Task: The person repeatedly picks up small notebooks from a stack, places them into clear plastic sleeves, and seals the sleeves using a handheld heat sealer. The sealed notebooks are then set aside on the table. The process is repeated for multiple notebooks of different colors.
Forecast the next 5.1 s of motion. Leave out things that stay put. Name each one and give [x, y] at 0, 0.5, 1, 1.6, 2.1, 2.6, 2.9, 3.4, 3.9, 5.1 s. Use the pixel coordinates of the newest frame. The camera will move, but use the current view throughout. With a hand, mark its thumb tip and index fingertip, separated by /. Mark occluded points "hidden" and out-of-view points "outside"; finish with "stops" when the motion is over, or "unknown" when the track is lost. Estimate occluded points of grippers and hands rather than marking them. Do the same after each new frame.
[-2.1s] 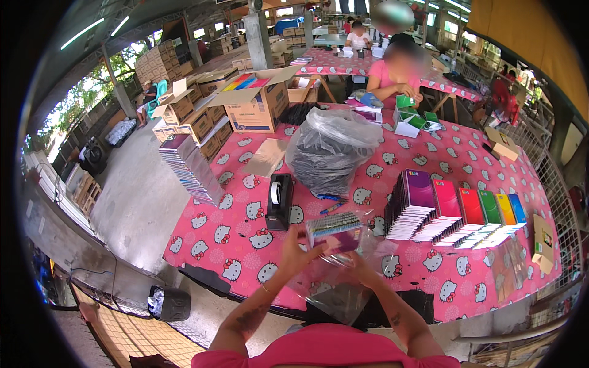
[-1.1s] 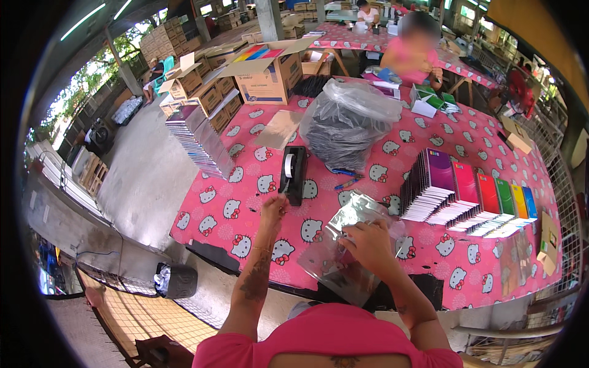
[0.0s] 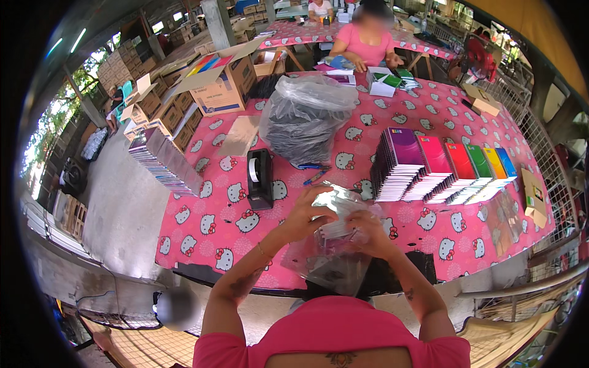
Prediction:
plastic-wrapped notebook bundle: [337, 230] [340, 226] [343, 238] [336, 226] [330, 241] [339, 234] [335, 232] [272, 229] [178, 196] [245, 209]
blue spiral notebook: [506, 163] [506, 163] [506, 163] [506, 163] [506, 163] [506, 163] [506, 163] [506, 163] [506, 163] [464, 244]
yellow spiral notebook: [494, 163] [494, 163] [494, 163] [494, 163] [494, 163] [494, 163] [494, 163] [494, 163] [494, 163] [467, 243]
left hand: [329, 222]/[335, 218] [326, 220]/[322, 198] [331, 240]/[336, 224] [310, 211]/[296, 197] [258, 198]/[260, 200] [332, 218]/[325, 212] [327, 218]/[329, 217] [275, 242]/[259, 229] [179, 196]/[168, 210] [473, 221]/[472, 216]
right hand: [352, 239]/[351, 223] [346, 217]/[340, 209] [345, 236]/[340, 223] [340, 224]/[342, 210] [345, 223]/[347, 211] [340, 224]/[343, 210] [340, 225]/[343, 208] [319, 246]/[327, 213] [342, 255]/[344, 241] [459, 237]/[458, 230]

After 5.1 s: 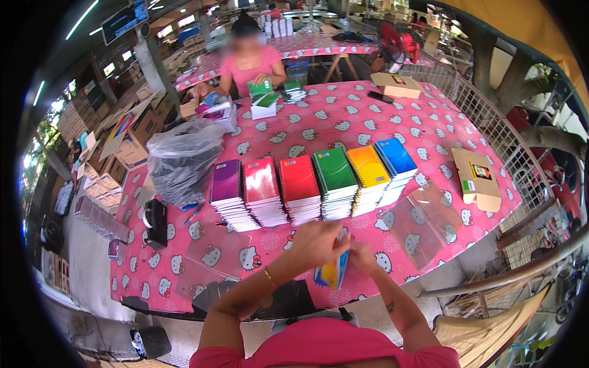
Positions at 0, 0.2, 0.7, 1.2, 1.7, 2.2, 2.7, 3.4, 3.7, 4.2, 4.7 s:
stack of assorted spiral notebooks: hidden hidden hidden hidden hidden hidden hidden hidden hidden [232, 284] [197, 270]
yellow spiral notebook: [329, 270] [314, 272] [317, 282] [317, 282] hidden hidden hidden hidden hidden hidden hidden
red spiral notebook: [298, 178] [298, 178] [317, 256] [326, 264] hidden hidden hidden hidden hidden hidden hidden
pink spiral notebook: [260, 179] [260, 179] [259, 219] [308, 271] [298, 283] [298, 283] [298, 283] [298, 283] hidden hidden hidden
green spiral notebook: [334, 169] [334, 169] [334, 169] [334, 169] [320, 263] [329, 266] hidden hidden hidden hidden hidden
red spiral notebook: hidden hidden [299, 180] [299, 180] [306, 208] [301, 263] [301, 263] [301, 263] hidden hidden hidden
green spiral notebook: hidden hidden hidden hidden [338, 172] [336, 171] [318, 264] [311, 269] [311, 269] hidden hidden
purple spiral notebook: [225, 180] [225, 180] [225, 180] [225, 180] [225, 180] [225, 180] [225, 180] [264, 200] [310, 265] [233, 279] hidden
left hand: [339, 241]/[336, 236] [318, 242]/[315, 237] [256, 221]/[249, 206] [321, 247]/[311, 249] [294, 237]/[304, 218] [336, 195]/[338, 179] [306, 291]/[309, 276] [256, 218]/[253, 202] [312, 261]/[319, 242] [225, 297]/[223, 283] [199, 282]/[191, 256]
right hand: [353, 254]/[345, 247] [344, 235]/[337, 221] [326, 281]/[315, 270] [347, 202]/[345, 186] [323, 286]/[317, 279] [381, 189]/[379, 176] [341, 254]/[338, 246] [333, 259]/[340, 251] [338, 248]/[333, 249] [237, 271]/[239, 268] [211, 282]/[212, 244]

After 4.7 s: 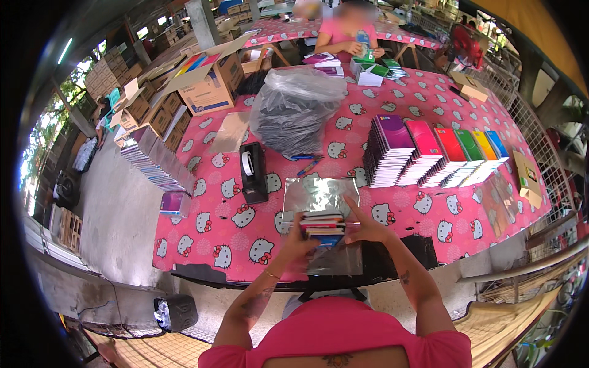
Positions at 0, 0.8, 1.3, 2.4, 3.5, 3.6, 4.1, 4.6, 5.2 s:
stack of assorted spiral notebooks: [323, 229] [332, 226] [329, 221] [323, 216] [324, 215] [323, 215] [325, 214] [328, 213] [322, 215]
clear plastic sheet: [321, 207] [321, 207] [321, 207] [323, 228] [325, 208] [324, 208] [325, 208] [327, 210] [322, 206]
left hand: [319, 243]/[309, 213] [331, 239]/[317, 198] [326, 216]/[306, 212] [301, 259]/[301, 252] [320, 186]/[321, 183] [320, 186]/[320, 183] [317, 191]/[322, 184] [317, 209]/[320, 202] [323, 223]/[322, 210]
right hand: [344, 242]/[343, 199] [329, 241]/[338, 213] [340, 230]/[346, 211] [346, 256]/[345, 252] [313, 246]/[313, 226] [313, 246]/[313, 226] [317, 245]/[313, 226] [315, 242]/[313, 226] [327, 233]/[330, 209]

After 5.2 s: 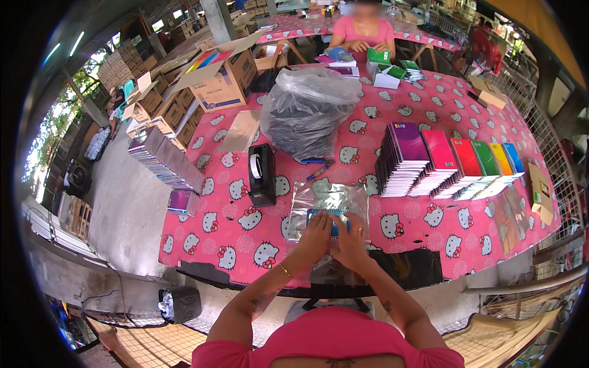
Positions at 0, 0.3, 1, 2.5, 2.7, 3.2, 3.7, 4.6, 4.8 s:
left hand: [329, 230]/[330, 217] [332, 210]/[330, 202] [255, 196]/[258, 196] [309, 222]/[308, 211] [253, 194]/[247, 189] [249, 208]/[247, 207] [304, 218]/[311, 208] [324, 219]/[320, 199] [323, 226]/[326, 211]
right hand: [333, 241]/[337, 218] [338, 240]/[337, 223] [340, 242]/[339, 225] [342, 184]/[341, 194] [334, 195]/[334, 185] [313, 232]/[314, 217] [318, 231]/[319, 211] [334, 208]/[327, 199] [339, 224]/[332, 209]

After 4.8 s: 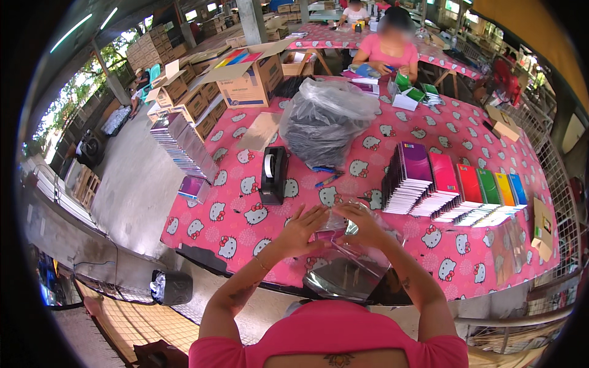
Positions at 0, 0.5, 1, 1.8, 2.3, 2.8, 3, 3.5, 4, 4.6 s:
left hand: [323, 230]/[328, 217] [327, 216]/[324, 201] [268, 188]/[267, 187] [326, 215]/[328, 211] [340, 231]/[332, 205] [314, 229]/[300, 209] [331, 222]/[329, 211] [263, 195]/[266, 199] [324, 214]/[331, 206] [345, 217]/[353, 207]
right hand: [338, 231]/[335, 216] [337, 219]/[339, 204] [337, 221]/[339, 207] [336, 221]/[338, 207] [338, 258]/[343, 244] [341, 236]/[345, 213] [348, 230]/[348, 211] [319, 230]/[327, 216] [318, 232]/[325, 216] [345, 247]/[343, 228]

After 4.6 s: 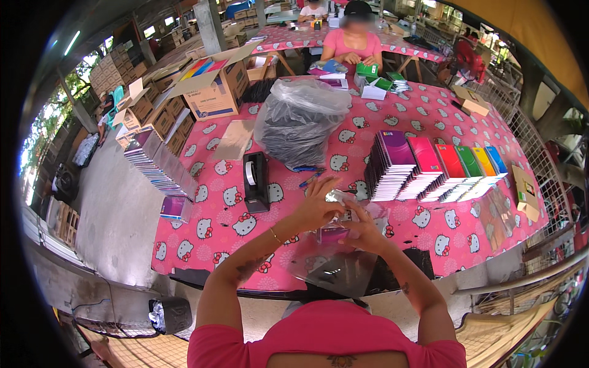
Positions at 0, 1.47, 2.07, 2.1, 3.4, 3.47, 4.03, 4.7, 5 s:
stack of assorted spiral notebooks: [335, 227] [335, 224] [334, 228] [335, 228] [167, 208] [164, 207] [172, 199] stops
clear plastic sheet: [335, 224] [334, 220] [333, 225] [334, 225] [167, 208] [164, 207] [172, 199] stops
blue spiral notebook: [496, 160] [496, 160] [496, 160] [496, 160] [496, 160] [496, 160] [496, 160] [509, 191] [444, 236]
yellow spiral notebook: [483, 161] [483, 161] [483, 161] [483, 161] [483, 161] [483, 161] [483, 161] [498, 165] [431, 244]
left hand: [337, 211]/[343, 201] [333, 213]/[327, 206] [247, 209]/[246, 210] [246, 211]/[243, 212] [159, 210]/[168, 217] [160, 206]/[169, 215] [252, 177]/[245, 167] [492, 166]/[497, 155] [447, 219]/[440, 219]
right hand: [342, 241]/[337, 222] [338, 219]/[340, 205] [339, 221]/[340, 209] [339, 221]/[339, 210] [342, 258]/[353, 226] [337, 261]/[348, 227] [400, 209]/[411, 189] [501, 211]/[505, 208] [443, 238]/[444, 227]

